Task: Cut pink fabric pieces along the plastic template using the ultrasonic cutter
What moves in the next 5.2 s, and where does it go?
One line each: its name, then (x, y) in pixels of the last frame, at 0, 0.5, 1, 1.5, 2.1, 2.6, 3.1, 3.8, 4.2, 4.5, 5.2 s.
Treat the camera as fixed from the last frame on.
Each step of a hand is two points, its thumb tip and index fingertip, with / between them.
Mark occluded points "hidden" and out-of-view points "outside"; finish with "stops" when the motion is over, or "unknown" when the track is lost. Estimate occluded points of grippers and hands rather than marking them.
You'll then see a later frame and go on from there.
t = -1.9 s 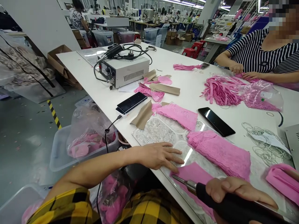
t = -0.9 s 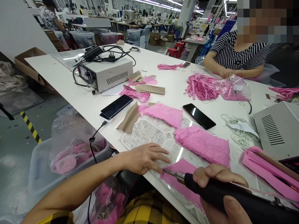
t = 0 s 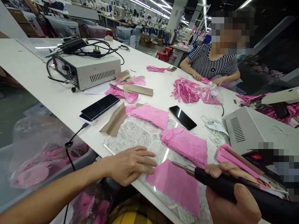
black handheld ultrasonic cutter: (241, 192) outside outside outside outside outside outside outside outside outside (255, 190)
left hand: (142, 172)/(155, 178) (179, 186)/(182, 181) (185, 201)/(191, 192) (198, 207)/(203, 193) (195, 205)/(203, 194) (195, 207)/(201, 194) (196, 206)/(203, 194) (198, 207)/(204, 195) (198, 208)/(203, 195) (203, 220)/(204, 195) (158, 187)/(164, 178)
right hand: (237, 184)/(232, 176) (276, 194)/(270, 181) outside/(295, 204) outside outside outside/(293, 211) outside outside outside outside (230, 172)/(227, 166)

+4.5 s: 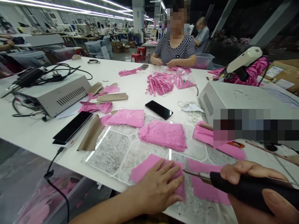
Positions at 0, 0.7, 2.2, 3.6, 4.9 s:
black handheld ultrasonic cutter: (255, 190) (197, 159) (180, 159) (161, 169) (210, 164)
left hand: (184, 201)/(184, 177) (137, 186)/(142, 175) (131, 191)/(136, 180) (125, 197)/(132, 186) (136, 188)/(143, 175)
right hand: (262, 187)/(250, 175) (181, 150)/(179, 146) (172, 154)/(170, 152) (153, 165)/(151, 161) (195, 154)/(192, 150)

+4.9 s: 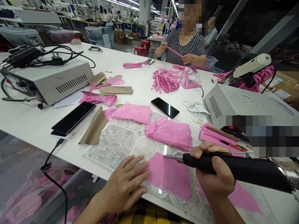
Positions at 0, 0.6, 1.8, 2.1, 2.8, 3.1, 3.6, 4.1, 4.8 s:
black handheld ultrasonic cutter: (234, 168) (256, 174) (286, 191) (292, 198) (293, 200) (292, 200) outside outside outside
left hand: (144, 186)/(152, 173) (143, 185)/(151, 174) (141, 182)/(153, 173) (150, 195)/(162, 188) (149, 195)/(162, 189) (150, 194)/(163, 189) (150, 196)/(163, 189) (150, 194)/(164, 189) (206, 182)/(210, 172)
right hand: (214, 156)/(210, 152) (236, 164)/(230, 156) (268, 180)/(258, 171) (274, 188)/(261, 177) (278, 192)/(265, 180) (269, 188)/(259, 179) (295, 208)/(272, 191) (295, 206)/(277, 191) outside

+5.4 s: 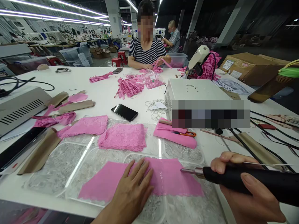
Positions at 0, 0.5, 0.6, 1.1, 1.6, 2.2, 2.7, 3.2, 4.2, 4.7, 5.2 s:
black handheld ultrasonic cutter: (250, 180) (231, 175) (237, 175) (270, 185) (218, 170) (188, 153) (186, 152) (187, 161) (185, 170) (204, 162) (207, 159)
left hand: (150, 182)/(155, 171) (147, 188)/(152, 174) (146, 186)/(152, 173) (151, 185)/(155, 173) (151, 210)/(154, 192) (152, 216)/(151, 196) (150, 214)/(151, 196) (147, 213)/(149, 198) (147, 215)/(149, 199) (147, 211)/(150, 195) (151, 186)/(152, 171)
right hand: (245, 173)/(234, 162) (237, 171)/(240, 163) (240, 171)/(239, 163) (245, 171)/(237, 161) (217, 160)/(214, 154) (171, 147)/(169, 145) (169, 147)/(168, 146) (173, 156)/(170, 153) (171, 166)/(168, 163) (191, 156)/(186, 153) (189, 151)/(187, 148)

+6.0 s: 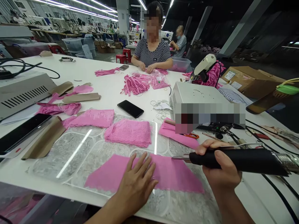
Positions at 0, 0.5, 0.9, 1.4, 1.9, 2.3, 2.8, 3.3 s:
black handheld ultrasonic cutter: (236, 161) (244, 159) (259, 165) (264, 166) (289, 185) (283, 183) (298, 190) outside
left hand: (155, 176)/(157, 165) (154, 175)/(157, 165) (154, 176)/(159, 166) (153, 176)/(158, 166) (163, 197)/(170, 186) (163, 197)/(169, 185) (163, 198)/(169, 186) (161, 197)/(168, 185)
right hand: (216, 151)/(212, 148) (219, 150)/(217, 148) (232, 154)/(229, 151) (233, 155)/(230, 152) (255, 171)/(249, 165) (249, 169)/(244, 165) (261, 174)/(254, 169) (263, 180)/(257, 175)

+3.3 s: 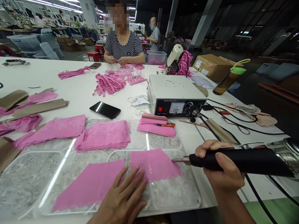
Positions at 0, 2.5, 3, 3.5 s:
black handheld ultrasonic cutter: (238, 161) (198, 207) stops
pink lace fabric piece: (153, 165) (110, 176) (95, 190) (98, 190)
left hand: (141, 195)/(148, 181) (92, 168)/(86, 171) (59, 196)/(62, 195) (56, 218)/(65, 210)
right hand: (217, 154)/(213, 151) (143, 214)/(144, 202) (115, 205)/(114, 206) (121, 201)/(116, 205)

